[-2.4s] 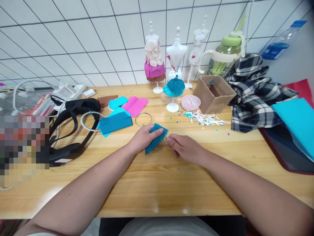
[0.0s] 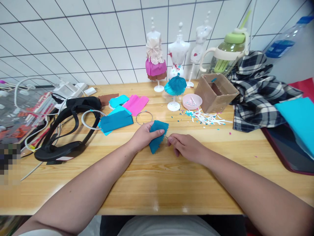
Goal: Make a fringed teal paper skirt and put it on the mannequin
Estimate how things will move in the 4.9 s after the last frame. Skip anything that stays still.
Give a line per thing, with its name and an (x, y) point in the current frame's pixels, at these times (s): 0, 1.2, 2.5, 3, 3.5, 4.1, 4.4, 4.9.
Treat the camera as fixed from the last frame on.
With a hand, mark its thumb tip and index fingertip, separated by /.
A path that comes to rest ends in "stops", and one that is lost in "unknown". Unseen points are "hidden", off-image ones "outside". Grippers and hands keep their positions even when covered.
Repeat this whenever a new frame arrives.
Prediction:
fringed teal paper piece: (158, 136) (163, 137) (160, 128) stops
small black thread snips: (169, 138) (182, 129) (170, 135) stops
left hand: (166, 131)/(162, 131) (170, 139)/(168, 135) (164, 130)/(162, 131) (165, 129)/(162, 130) (165, 129)/(162, 130) (165, 129)/(163, 129) (164, 128)/(163, 128) (164, 129)/(161, 131)
right hand: (169, 138)/(169, 147) (172, 133)/(173, 133) (170, 134)/(172, 142) stops

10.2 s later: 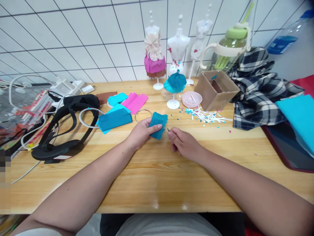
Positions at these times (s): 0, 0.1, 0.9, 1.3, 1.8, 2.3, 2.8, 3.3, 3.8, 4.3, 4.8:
fringed teal paper piece: (158, 125) (158, 125) (159, 126) (155, 122) (152, 117) (156, 117) (159, 117) (164, 131) (158, 121) (158, 122) (159, 124)
small black thread snips: (169, 131) (169, 130) (171, 131) (173, 136) (183, 139) (184, 123) (181, 125) (177, 131) (171, 131) (171, 130) (169, 133)
left hand: (163, 126)/(163, 123) (163, 126)/(162, 122) (164, 128)/(164, 123) (161, 122)/(160, 118) (155, 120)/(154, 111) (162, 128)/(157, 116) (166, 134)/(164, 118) (168, 131)/(170, 129) (163, 127)/(163, 120) (165, 130)/(163, 119) (166, 131)/(164, 120)
right hand: (168, 133)/(172, 141) (168, 132)/(172, 141) (169, 131)/(172, 140) (164, 141)/(167, 147) (174, 133)/(175, 144) (182, 126)/(181, 124) (172, 128)/(170, 131) (169, 135)/(170, 138) (173, 128)/(171, 139) (171, 130)/(171, 138) (169, 133)/(170, 141)

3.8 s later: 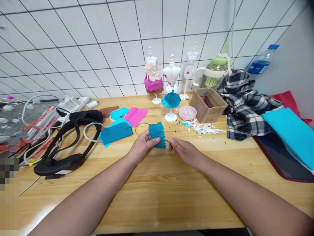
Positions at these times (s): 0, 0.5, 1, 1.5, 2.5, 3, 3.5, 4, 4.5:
fringed teal paper piece: (157, 134) (157, 135) (158, 137) (159, 138) (161, 141) (160, 141) stops
left hand: (162, 139)/(162, 132) (164, 142)/(162, 132) (164, 143)/(163, 133) (165, 145)/(164, 134) (167, 149)/(166, 140) (166, 148)/(165, 138) stops
right hand: (171, 140)/(170, 151) (170, 142)/(170, 150) (168, 145)/(170, 153) (168, 145)/(170, 155) (168, 147)/(172, 158) (168, 146)/(173, 157) stops

